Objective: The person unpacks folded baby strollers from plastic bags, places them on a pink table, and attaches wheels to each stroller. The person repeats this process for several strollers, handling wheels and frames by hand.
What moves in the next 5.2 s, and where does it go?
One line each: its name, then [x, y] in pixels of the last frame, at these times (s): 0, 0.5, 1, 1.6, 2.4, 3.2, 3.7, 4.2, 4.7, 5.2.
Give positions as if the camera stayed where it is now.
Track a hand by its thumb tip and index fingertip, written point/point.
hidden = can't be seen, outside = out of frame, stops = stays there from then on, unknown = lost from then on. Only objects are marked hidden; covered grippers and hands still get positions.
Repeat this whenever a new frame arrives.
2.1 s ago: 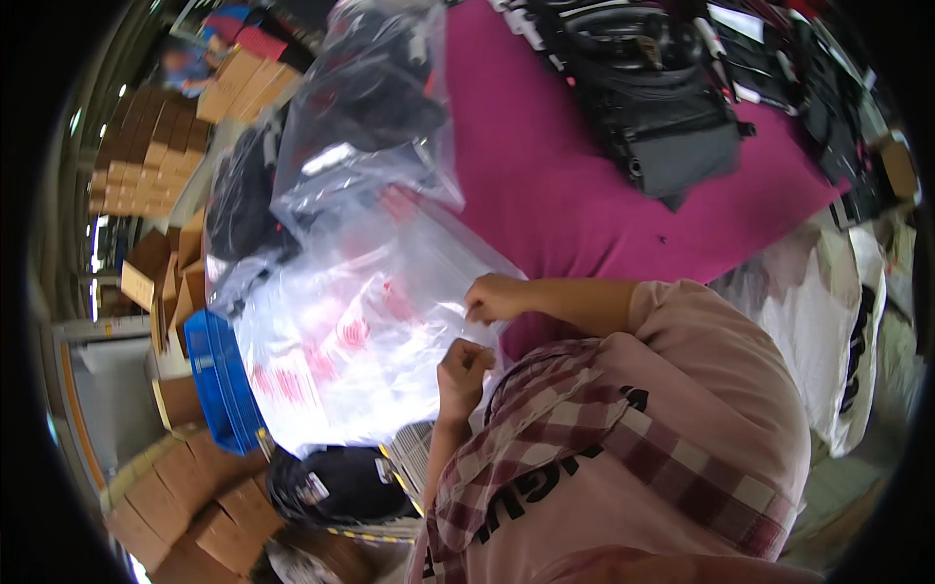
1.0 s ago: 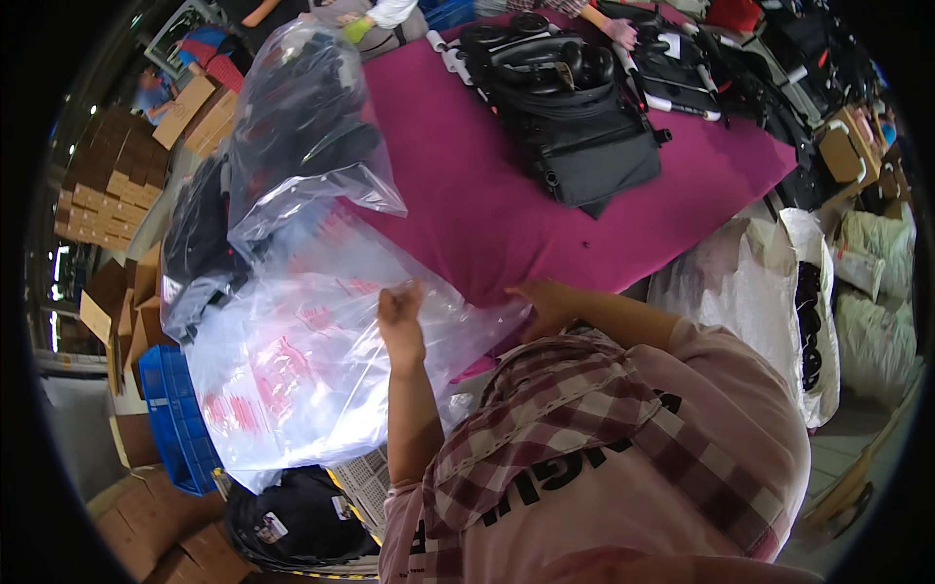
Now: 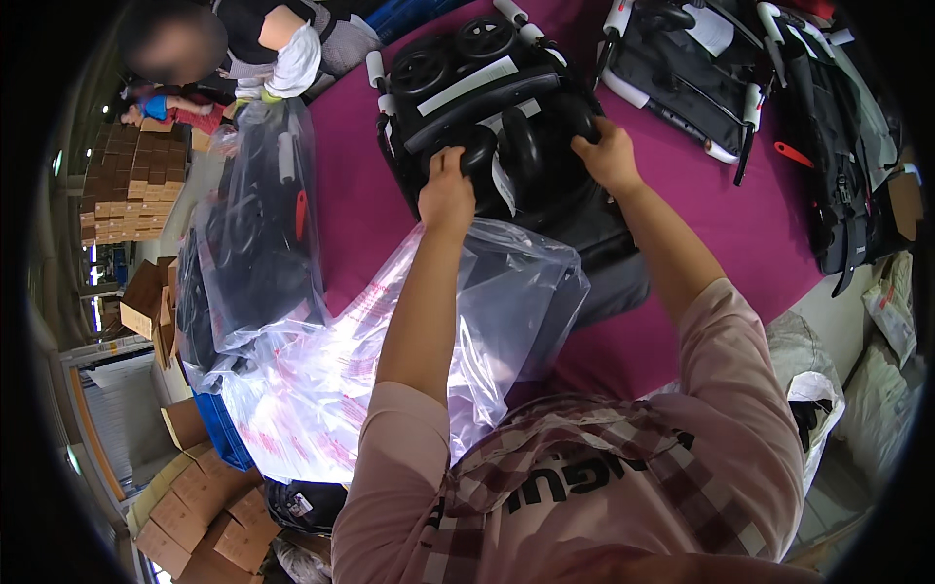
folded black stroller: [519, 175] [519, 175] [519, 175] [513, 188] [478, 206] [425, 229] [427, 229] [372, 223] stops
clear plastic bag with red print: [424, 343] [424, 343] [424, 343] [380, 410] [320, 451] [320, 451] [320, 451] [320, 451] [366, 459] [381, 462]
black stroller wheel: [467, 153] [469, 166] [468, 156] [325, 266] stops
black stroller wheel: [574, 124] [544, 135] [536, 121] [396, 234] stops
left hand: [462, 182]/[455, 144] [469, 206]/[470, 170] [467, 202]/[466, 158] [408, 382]/[407, 366] [395, 347]/[381, 336] [429, 364]/[405, 332] [417, 348]/[414, 327] [395, 351]/[367, 338] [374, 529]/[363, 524] [439, 510]/[429, 499]
right hand: [575, 139]/[583, 118] [566, 165]/[563, 159] [561, 144]/[552, 132] [622, 225]/[636, 205] [586, 290]/[581, 300] [544, 326]/[562, 261] [558, 281]/[553, 260] [532, 276]/[535, 236] [392, 372]/[380, 370] [386, 382]/[385, 369]

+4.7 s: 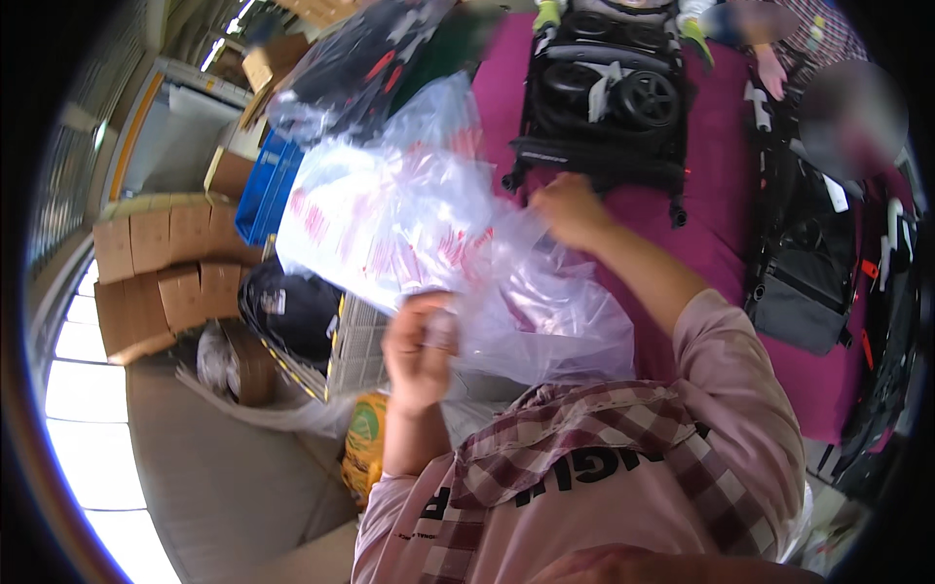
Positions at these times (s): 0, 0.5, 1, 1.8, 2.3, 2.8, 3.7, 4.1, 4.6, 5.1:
clear plastic bag with red print: [467, 263] [421, 308] [232, 369] [304, 249] [359, 220] [440, 181] [534, 114] [561, 89] [338, 159] [338, 159]
folded black stroller with red clip: [806, 241] [806, 241] [806, 241] [806, 241] [806, 241] [806, 241] [806, 241] [806, 241] [801, 188] [749, 208]
left hand: [451, 316]/[452, 298] [429, 390]/[430, 372] [298, 459]/[295, 452] [267, 303]/[239, 268] [299, 201]/[287, 165] [433, 94]/[435, 59] [514, 15]/[496, 6] [488, 45]/[483, 27] [409, 157]/[403, 131] [400, 189]/[398, 166]
right hand: [554, 214]/[545, 204] [524, 225]/[528, 217] [315, 332]/[294, 323] [384, 325]/[363, 279] [466, 255]/[469, 251] [564, 247]/[570, 244] [607, 210]/[608, 204] [649, 162]/[664, 162] [759, 251]/[773, 252] [658, 223]/[669, 223]

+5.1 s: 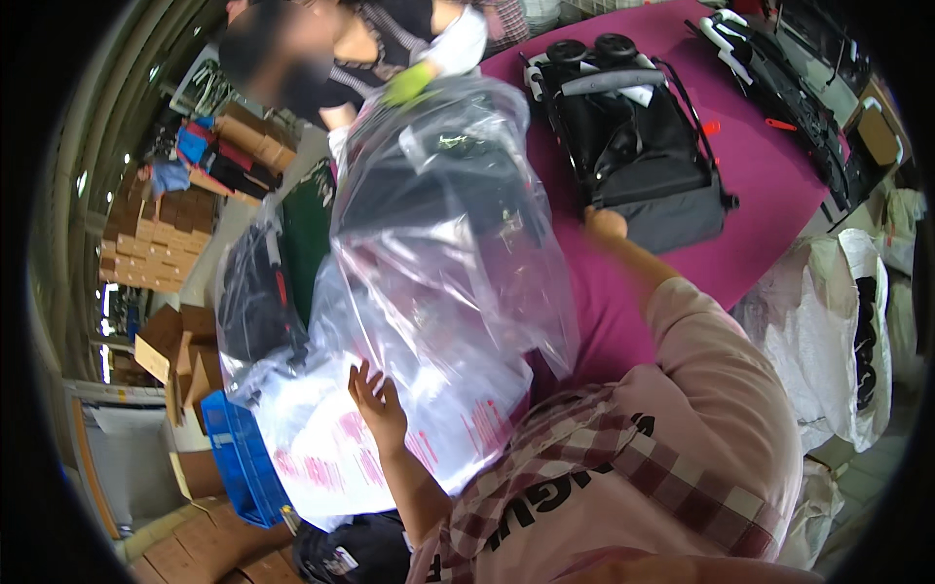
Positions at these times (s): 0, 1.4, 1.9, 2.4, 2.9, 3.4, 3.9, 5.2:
folded black stroller with red clip: [636, 146] hidden hidden hidden [607, 199] stops
black fabric canopy with tag: [351, 550] [351, 550] [376, 562] outside [368, 501] [556, 363] [373, 501] [644, 224]
left hand: [386, 382]/[367, 363] [430, 532]/[421, 537] [448, 555]/[458, 561] [360, 561]/[360, 565] [469, 520]/[452, 520] [383, 467]/[367, 450] [424, 478]/[440, 453] [566, 237]/[544, 219]
right hand: [589, 224]/[595, 216] [395, 476]/[367, 471] [395, 476]/[365, 474] [387, 502]/[372, 485] [456, 382]/[438, 396] [437, 297]/[390, 330] [324, 471]/[317, 482] [693, 228]/[702, 192]

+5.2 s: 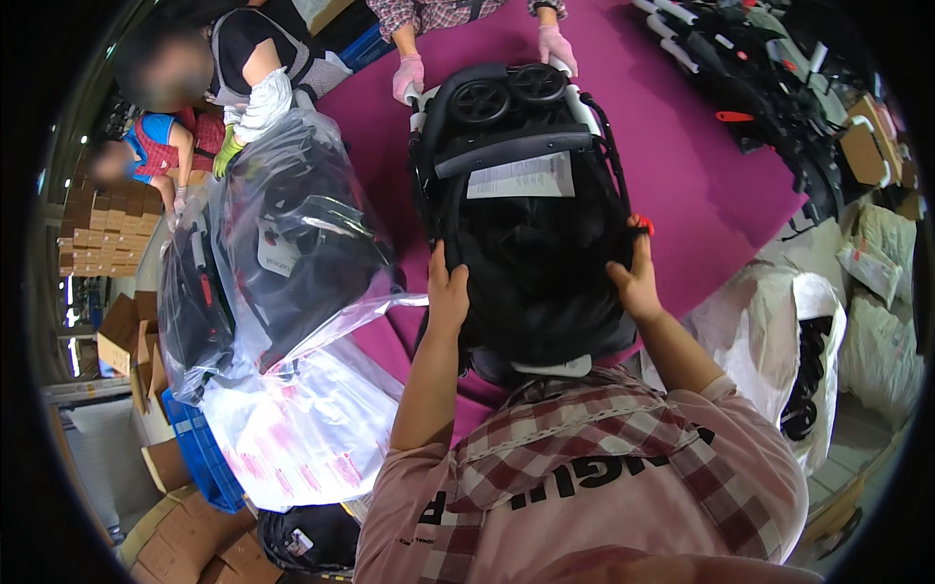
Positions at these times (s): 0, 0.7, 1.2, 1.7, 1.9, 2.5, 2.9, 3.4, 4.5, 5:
black fabric canopy with tag: [533, 277] [527, 258] [515, 260] [500, 252] stops
black stroller wheel: hidden hidden hidden hidden hidden hidden hidden [808, 307] [420, 203] [430, 193]
black stroller wheel: hidden hidden hidden hidden hidden hidden hidden [857, 304] [496, 175] [500, 164]
left hand: [461, 268]/[442, 242] [448, 211]/[421, 198] [502, 272]/[508, 245] [630, 320]/[640, 292] [638, 350]/[646, 321] [631, 350]/[636, 329] [621, 364]/[617, 341] [638, 372]/[634, 340] [413, 210]/[410, 215] [419, 190]/[409, 210]
right hand: [611, 263]/[630, 220] [588, 207]/[584, 176] [609, 317]/[605, 298] [835, 375]/[833, 372] [754, 384]/[760, 387] [742, 372]/[753, 387] [743, 363]/[752, 368] [823, 326]/[833, 321] [512, 166]/[512, 183] [519, 155]/[526, 158]

